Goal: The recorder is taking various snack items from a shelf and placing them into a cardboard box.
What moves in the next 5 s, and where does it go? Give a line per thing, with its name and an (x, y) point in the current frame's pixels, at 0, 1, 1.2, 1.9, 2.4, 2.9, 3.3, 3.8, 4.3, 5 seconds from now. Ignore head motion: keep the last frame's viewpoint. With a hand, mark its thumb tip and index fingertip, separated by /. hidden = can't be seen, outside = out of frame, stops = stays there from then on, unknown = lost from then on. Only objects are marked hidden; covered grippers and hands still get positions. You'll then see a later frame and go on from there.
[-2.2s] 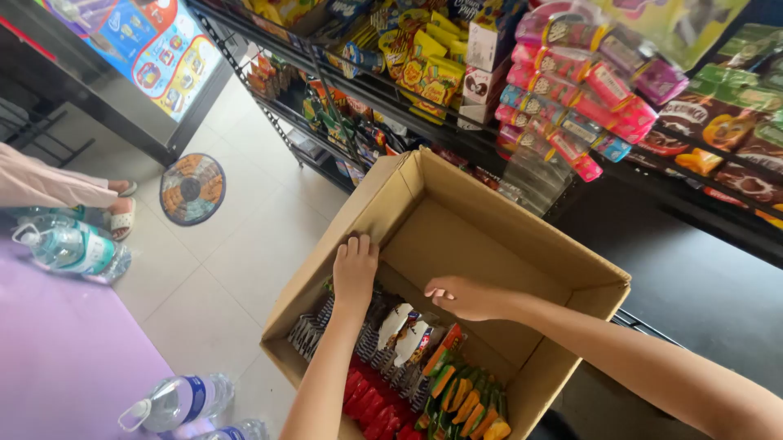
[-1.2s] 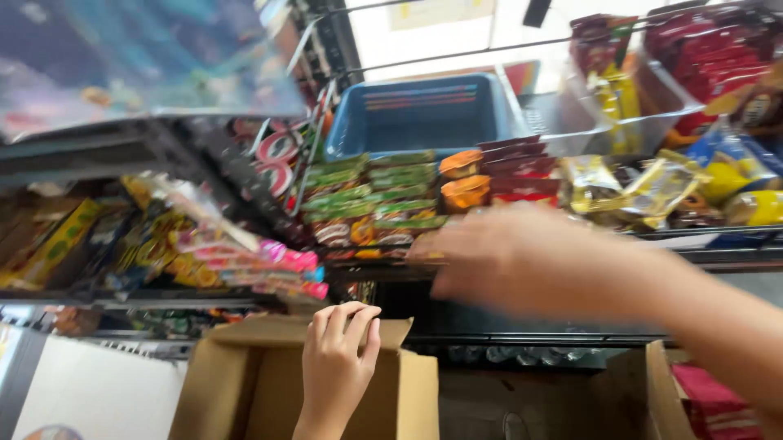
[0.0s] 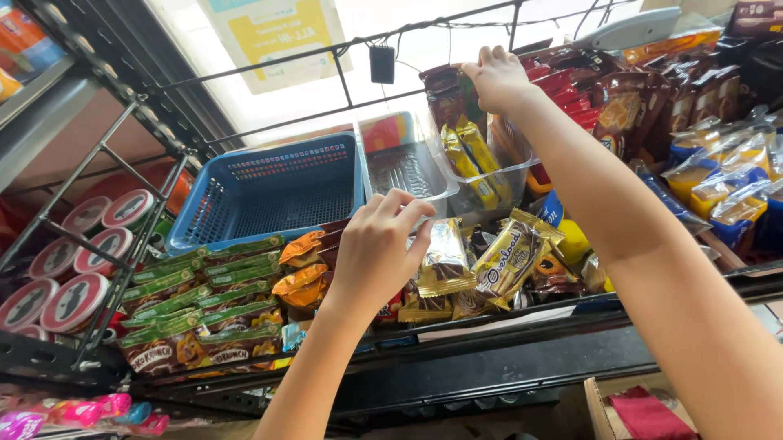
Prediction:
green and orange snack packet: hidden (476, 93) (434, 236) outside outside outside outside outside outside outside
green and orange snack packet: (472, 98) (494, 81) (442, 231) outside outside outside outside outside outside outside
left hand: (429, 225)/(426, 218) (443, 157)/(412, 109) (411, 195)/(459, 185) outside outside outside outside outside outside outside
right hand: (487, 100)/(466, 62) (510, 71)/(489, 30) (480, 199)/(468, 102) outside outside outside outside outside outside outside

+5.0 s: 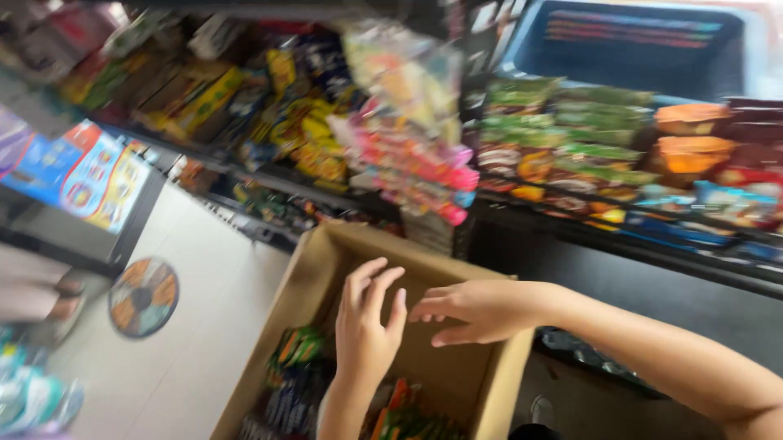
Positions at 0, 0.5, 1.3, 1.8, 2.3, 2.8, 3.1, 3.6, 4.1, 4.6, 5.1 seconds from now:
pink snack packet: hidden hidden hidden hidden outside outside (579, 285) (310, 348) (319, 350) (313, 357) (314, 355)
pink snack packet: outside outside outside outside outside outside (569, 286) (358, 363) (346, 344) (325, 353) (342, 350)
left hand: (401, 291)/(395, 268) (777, 252)/outside outside outside outside outside (553, 240)/(548, 218) (321, 336)/(319, 311) (323, 351)/(317, 335) (308, 353)/(305, 346) (324, 366)/(299, 334)
right hand: (435, 347)/(414, 322) outside outside outside outside outside (575, 252)/(557, 188) (367, 345)/(353, 320) (361, 336)/(352, 326) (336, 354)/(329, 331) (359, 354)/(356, 339)

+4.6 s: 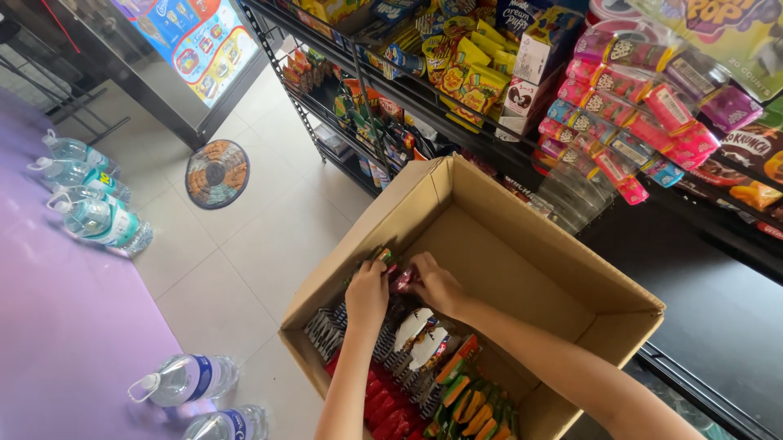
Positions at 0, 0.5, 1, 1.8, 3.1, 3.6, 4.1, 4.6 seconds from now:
pink snack packet: (398, 280) (402, 278) (412, 281) hidden hidden hidden (465, 323) hidden
pink snack packet: (406, 281) (409, 286) (412, 286) hidden hidden hidden (476, 333) hidden
pink snack packet: hidden hidden hidden hidden hidden outside (697, 337) (437, 277)
pink snack packet: hidden hidden hidden hidden outside hidden outside (533, 370)
left hand: (386, 275)/(384, 267) (398, 293)/(386, 253) (403, 292)/(389, 253) outside outside outside (729, 355)/(707, 336) (444, 294)/(441, 279)
right hand: (411, 287)/(411, 263) (420, 296)/(421, 281) (436, 296)/(433, 285) outside outside unknown

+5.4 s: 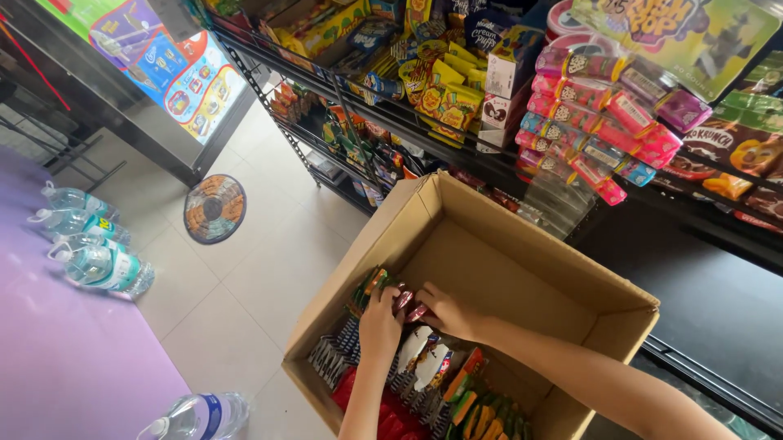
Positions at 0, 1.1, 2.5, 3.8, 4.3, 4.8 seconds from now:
pink snack packet: (404, 299) (410, 296) hidden hidden (528, 342) hidden
pink snack packet: (416, 313) (412, 307) hidden hidden (538, 348) hidden
pink snack packet: hidden hidden outside hidden outside (450, 301)
pink snack packet: hidden hidden outside hidden outside (506, 322)
left hand: (401, 312)/(395, 295) (402, 309)/(384, 278) outside outside outside (454, 315)/(452, 297)
right hand: (424, 320)/(416, 302) (432, 318)/(431, 310) outside unknown

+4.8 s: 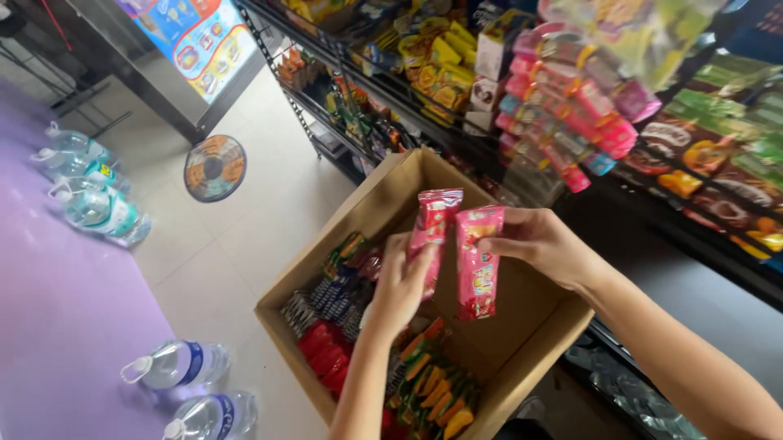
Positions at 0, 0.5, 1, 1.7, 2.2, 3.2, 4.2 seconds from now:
pink snack packet: (431, 238) (402, 231) (406, 259) (393, 265) (392, 263) hidden hidden
pink snack packet: (478, 262) (419, 280) (423, 280) (401, 284) (400, 280) hidden hidden
left hand: (432, 250)/(433, 238) (406, 251)/(395, 235) (402, 268)/(399, 247) (384, 268)/(384, 266) (399, 271)/(389, 240) (679, 292)/(702, 268) outside
right hand: (487, 244)/(474, 218) (434, 267)/(427, 259) (425, 274)/(426, 274) (404, 287)/(404, 273) (408, 282)/(408, 270) (697, 295)/(683, 262) outside

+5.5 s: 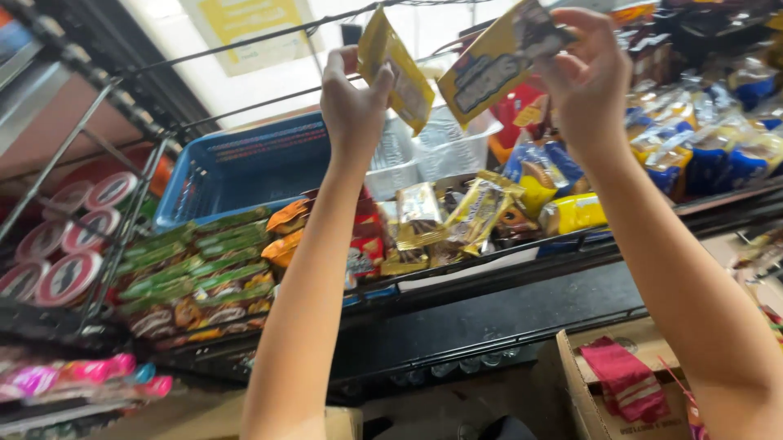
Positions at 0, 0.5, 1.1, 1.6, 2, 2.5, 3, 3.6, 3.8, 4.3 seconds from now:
yellow Mallows packet: (395, 71) (49, 391) outside outside outside outside outside outside outside outside
yellow Mallows packet: (502, 61) (253, 261) outside outside outside outside outside outside outside outside
left hand: (386, 68)/(366, 57) (10, 422)/outside outside outside outside outside outside outside outside outside
right hand: (531, 63)/(552, 23) (328, 246)/(324, 214) outside outside outside outside outside outside outside outside

